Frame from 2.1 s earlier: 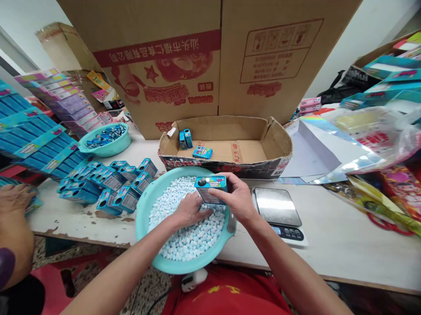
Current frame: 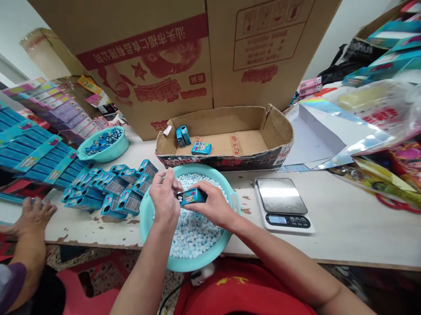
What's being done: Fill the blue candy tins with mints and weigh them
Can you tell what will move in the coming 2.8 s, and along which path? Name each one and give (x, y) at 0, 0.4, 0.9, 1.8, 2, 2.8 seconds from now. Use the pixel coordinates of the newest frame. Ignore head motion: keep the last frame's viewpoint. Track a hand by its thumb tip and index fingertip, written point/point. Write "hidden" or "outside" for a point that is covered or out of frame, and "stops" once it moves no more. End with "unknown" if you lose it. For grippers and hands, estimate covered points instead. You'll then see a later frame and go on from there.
blue candy tin: (191, 197) (210, 194) (291, 184) hidden hidden (285, 194)
blue candy tin: (201, 148) (201, 148) (201, 148) (197, 149) (196, 138) (233, 153)
left hand: (175, 167)/(172, 173) (175, 179)/(173, 180) (201, 217)/(197, 213) unknown
right hand: (184, 207)/(187, 192) (210, 202)/(212, 185) (290, 187)/(296, 179) (198, 152)/(198, 144) (194, 140)/(198, 139) (237, 170)/(246, 127)

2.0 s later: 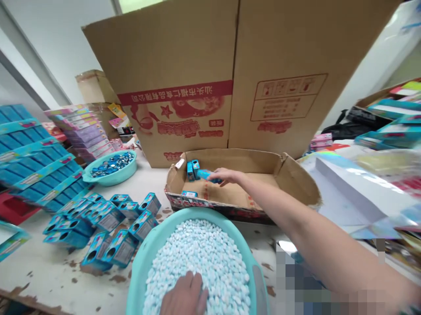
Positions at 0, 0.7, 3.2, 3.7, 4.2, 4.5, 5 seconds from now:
blue candy tin: (209, 177) (263, 214) (269, 298) (248, 291) (229, 286) (220, 288) (206, 270)
right hand: (208, 180)/(212, 178) (273, 243)/(280, 188) (277, 286)/(264, 268) unknown

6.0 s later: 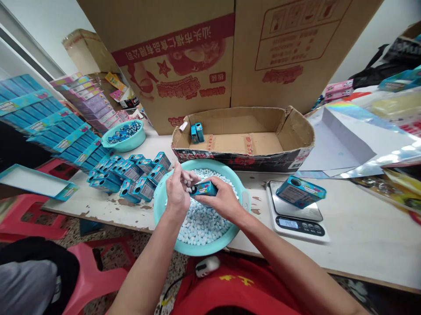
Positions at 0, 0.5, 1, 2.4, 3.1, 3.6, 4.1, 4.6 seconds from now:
blue candy tin: (203, 189) (204, 189) (218, 186) (204, 189) (207, 191) (215, 186) (263, 209) (267, 238)
left hand: (180, 162)/(187, 181) (187, 164)/(193, 172) (204, 202)/(196, 196) (189, 161)/(187, 169) (198, 159)/(193, 167) (210, 174)/(208, 178) (206, 205)/(203, 195) (213, 210)/(208, 209)
right hand: (196, 196)/(202, 188) (198, 196)/(203, 188) (214, 188)/(220, 178) (197, 198)/(202, 187) (199, 198)/(204, 185) (208, 192)/(213, 181) (265, 219)/(271, 200) (271, 243)/(280, 232)

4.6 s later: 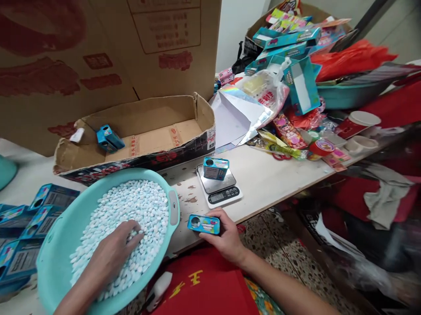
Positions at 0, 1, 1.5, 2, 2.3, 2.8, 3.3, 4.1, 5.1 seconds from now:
blue candy tin: (216, 169) (194, 170) (143, 202) (141, 206) (134, 213) (135, 211) (201, 171) (219, 169) (219, 168)
left hand: (142, 232)/(139, 233) (116, 225)/(119, 226) (100, 205)/(115, 200) (108, 242)/(113, 239) (96, 225)/(110, 214) (106, 214)/(112, 204) (130, 245)/(130, 231) unknown
right hand: (201, 233)/(206, 218) (192, 180)/(197, 167) (144, 212)/(142, 198) (141, 214)/(141, 201) (132, 224)/(132, 212) (136, 222)/(134, 207) (200, 177)/(205, 166) (249, 171)/(251, 168) (226, 175)/(231, 161)

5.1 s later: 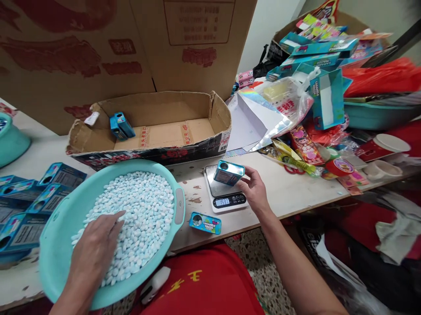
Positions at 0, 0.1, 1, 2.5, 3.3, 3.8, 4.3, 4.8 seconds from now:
blue candy tin: (229, 172) (228, 173) (227, 173) (208, 174) (95, 225) outside outside outside
blue candy tin: (205, 223) (205, 223) (205, 223) (205, 223) (205, 223) (205, 223) (207, 221) (230, 175)
left hand: (124, 221)/(127, 213) (121, 221)/(124, 211) (123, 224)/(125, 221) (102, 227)/(111, 223) (2, 295)/outside outside unknown
right hand: (237, 180)/(242, 167) (236, 177)/(240, 165) (235, 176)/(239, 166) (205, 189)/(208, 174) (149, 234)/(143, 206) unknown

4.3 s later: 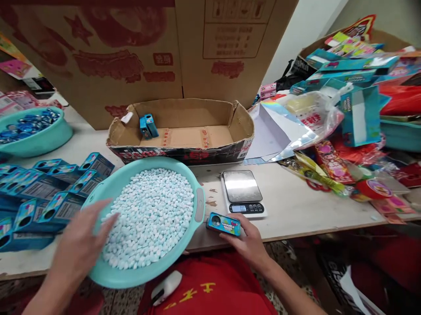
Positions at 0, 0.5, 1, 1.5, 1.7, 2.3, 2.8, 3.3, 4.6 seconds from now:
blue candy tin: (224, 225) (250, 182) (249, 181) (249, 181) (249, 181) (248, 174) (150, 208) (150, 208) (245, 180)
right hand: (223, 235)/(226, 221) (252, 184)/(256, 175) (286, 200)/(288, 196) (280, 197)/(283, 193) (279, 196)/(280, 192) (245, 174)/(250, 170) (145, 220)/(149, 208) (146, 221)/(150, 209) (278, 189)/(278, 185)

